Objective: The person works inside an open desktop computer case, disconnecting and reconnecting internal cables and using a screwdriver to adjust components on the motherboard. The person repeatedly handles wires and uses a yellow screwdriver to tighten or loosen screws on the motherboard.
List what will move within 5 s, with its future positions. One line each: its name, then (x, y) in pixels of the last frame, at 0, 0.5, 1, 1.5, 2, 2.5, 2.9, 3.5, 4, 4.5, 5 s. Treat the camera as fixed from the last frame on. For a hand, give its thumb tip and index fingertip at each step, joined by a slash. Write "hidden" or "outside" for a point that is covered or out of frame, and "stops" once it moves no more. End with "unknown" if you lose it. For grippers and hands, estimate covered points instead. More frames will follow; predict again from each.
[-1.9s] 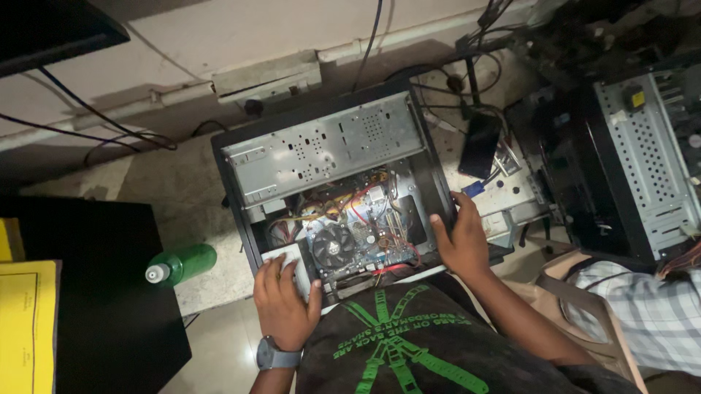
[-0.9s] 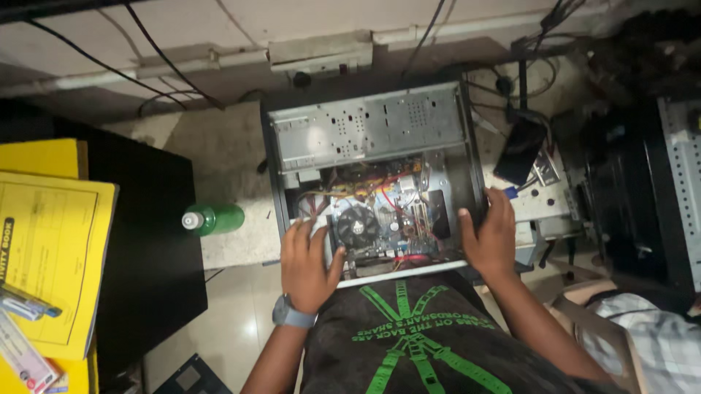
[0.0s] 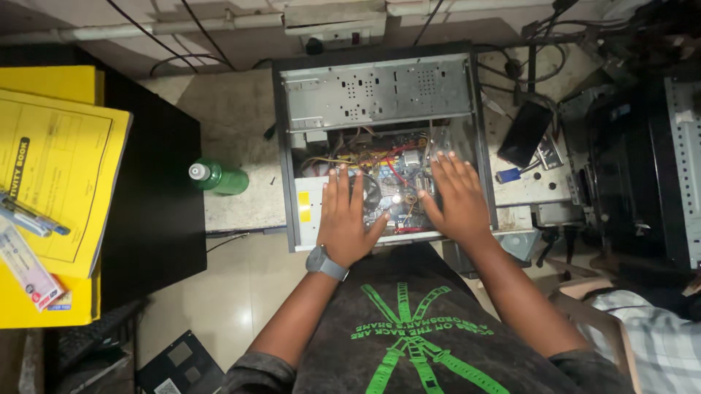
red SATA cable: (394, 171) (394, 171) (394, 171) (394, 171) (394, 171) (394, 171) (394, 171) (394, 171) (405, 181) (408, 174) (403, 181)
left hand: (387, 216)/(356, 172) (387, 216)/(355, 172) (380, 217)/(361, 181) (358, 209)/(344, 190) (348, 202)/(332, 186) (334, 204)/(320, 191) (351, 205)/(344, 193) (394, 183)/(389, 166) (394, 186)/(392, 170) (393, 185)/(391, 170) (391, 189)/(385, 175)
right hand: (423, 194)/(434, 161) (424, 197)/(440, 162) (434, 194)/(444, 171) (527, 168)/(522, 167) (481, 179)/(479, 178) (477, 171)/(478, 174) (486, 176)/(480, 168) (420, 151)/(427, 141) (415, 154)/(428, 145) (416, 153)/(427, 139) (421, 150)/(424, 148)

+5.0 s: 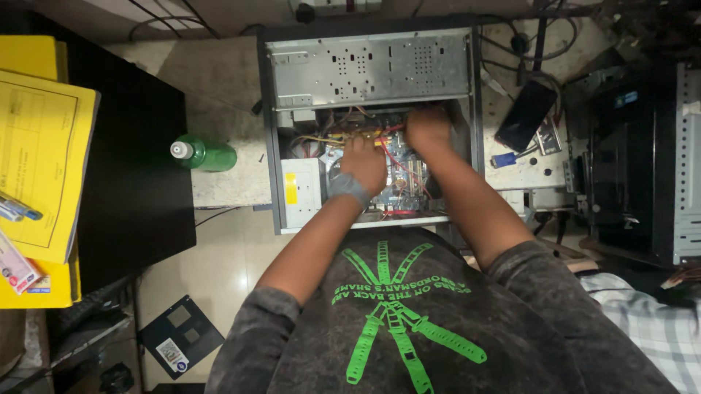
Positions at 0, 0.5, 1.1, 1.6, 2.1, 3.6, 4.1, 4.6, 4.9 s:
red SATA cable: (391, 155) (406, 149) (399, 147) (401, 144) (403, 145) (446, 262) (416, 265) (376, 225) (360, 209)
left hand: (378, 163)/(373, 149) (390, 156)/(388, 139) (402, 166)/(395, 139) (400, 157)/(400, 133) (399, 157)/(400, 134) (432, 210)/(443, 182) (416, 226)/(427, 203) (421, 227)/(425, 211) (409, 210)/(414, 191)
right hand: (412, 125)/(416, 123) (404, 130)/(417, 117) (407, 126)/(424, 112) (402, 126)/(425, 118) (403, 131)/(421, 122) (437, 199)/(445, 204) (434, 226)/(438, 196) (434, 215)/(428, 197) (427, 212)/(420, 180)

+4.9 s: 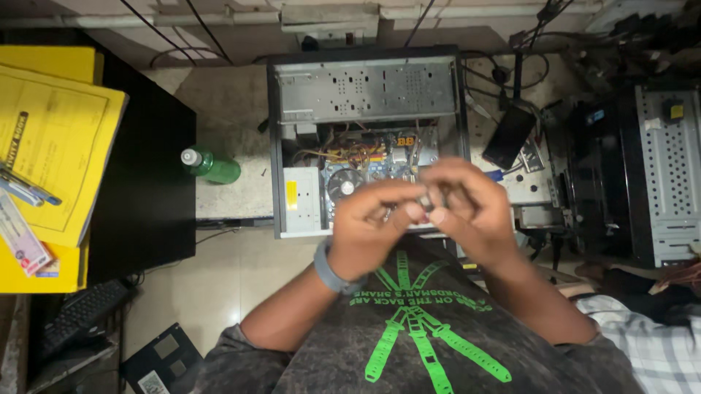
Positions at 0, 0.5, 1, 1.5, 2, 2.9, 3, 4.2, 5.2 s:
red SATA cable: (380, 202) (356, 187) (355, 158) (387, 150) (395, 104) (405, 68) stops
white wire bundle with connectors: hidden hidden hidden hidden hidden (408, 172) (402, 176) (428, 154) (426, 176)
left hand: (416, 211)/(421, 194) (261, 172)/(263, 156) (168, 192)/(155, 162) (208, 176)/(204, 155) (263, 119)/(259, 109) (345, 179)/(341, 165) (366, 200)/(360, 183) (388, 201)/(380, 178) (417, 193)/(421, 185)
right hand: (433, 214)/(426, 185) (404, 210)/(405, 198) (487, 131)/(481, 125) (511, 136)/(503, 130) (493, 112)/(490, 106) (406, 161)/(401, 156) (391, 196)/(400, 182) (455, 144)/(440, 155) (413, 134)/(413, 133)

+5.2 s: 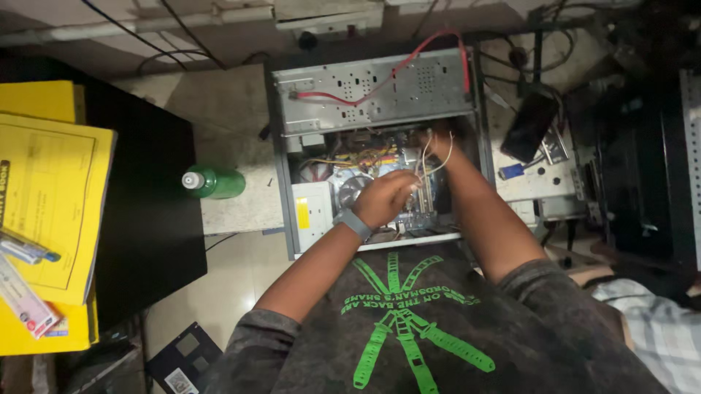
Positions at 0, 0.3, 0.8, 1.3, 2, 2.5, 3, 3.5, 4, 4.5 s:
white wire bundle with connectors: (425, 166) (403, 169) (409, 178) (396, 204) (380, 225) (371, 235) (367, 233) (369, 223) (353, 131) (370, 61)
left hand: (415, 188)/(419, 180) (401, 188)/(404, 159) (408, 173)/(411, 148) (395, 201)/(416, 201) (366, 227)/(376, 215) (349, 228)/(359, 226) (349, 245)/(354, 238) (354, 251)/(356, 248) (336, 162)/(335, 165) (338, 63)/(339, 57)
right hand: (410, 120)/(410, 119) (420, 109)/(416, 111) (410, 125)/(408, 135) (441, 177)/(431, 170) (445, 223)/(458, 219) (443, 243)/(454, 236) (442, 232)/(446, 226) (439, 218)/(440, 204) (415, 216)/(418, 198) (407, 221)/(411, 206)

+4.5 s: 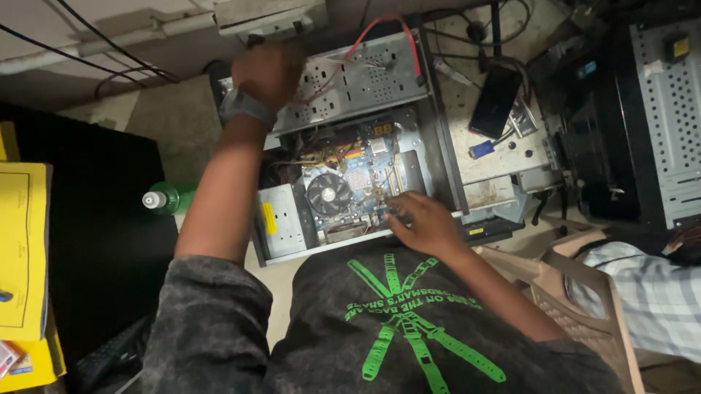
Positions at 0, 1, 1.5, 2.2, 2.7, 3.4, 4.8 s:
white wire bundle with connectors: (329, 61) (294, 51) stops
thin orange-brown wire lead: (388, 207) (380, 199) (378, 202) (379, 196) (401, 205) (393, 202) (361, 210)
left hand: (297, 67)/(298, 61) (338, 212)/(339, 197) (340, 212)/(338, 199) (342, 212)/(338, 196) (331, 205)/(330, 191) (315, 197)/(311, 184) (236, 206)/(235, 198)
right hand: (388, 218)/(390, 202) (388, 200)/(369, 177) (368, 197)/(369, 193) (363, 190)/(363, 185) (410, 211)/(424, 197) (407, 214)/(393, 199) (363, 197)/(388, 192)

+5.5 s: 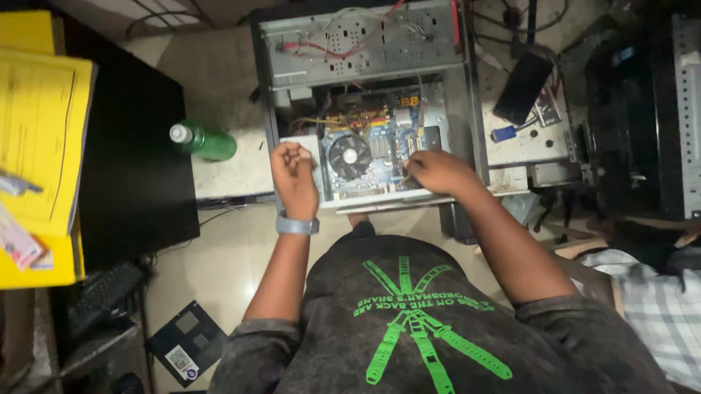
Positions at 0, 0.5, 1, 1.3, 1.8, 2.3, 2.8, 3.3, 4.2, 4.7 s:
thin orange-brown wire lead: (406, 177) (408, 171) (397, 180) (398, 178) (400, 178) (411, 175) (423, 180) stops
yellow and black power cable bundle: (353, 120) (353, 120) (353, 120) (353, 120) (353, 120) (353, 120) (361, 120) (365, 116) (370, 120) (369, 111)
left hand: (306, 152)/(297, 146) (325, 154)/(312, 139) (364, 173)/(348, 128) (365, 172)/(347, 123) (366, 172)/(346, 125) (339, 145)/(333, 124) (335, 146)/(328, 128) (314, 146)/(304, 132) (300, 143)/(291, 130) (305, 145)/(295, 129)
right hand: (408, 165)/(412, 170) (415, 152)/(414, 148) (408, 158)/(408, 156) (408, 159)/(411, 157) (410, 161)/(412, 159) (414, 152)/(416, 145) (381, 119)/(376, 118) (390, 111)/(388, 95) (396, 112)/(389, 102) (408, 105)/(411, 101)

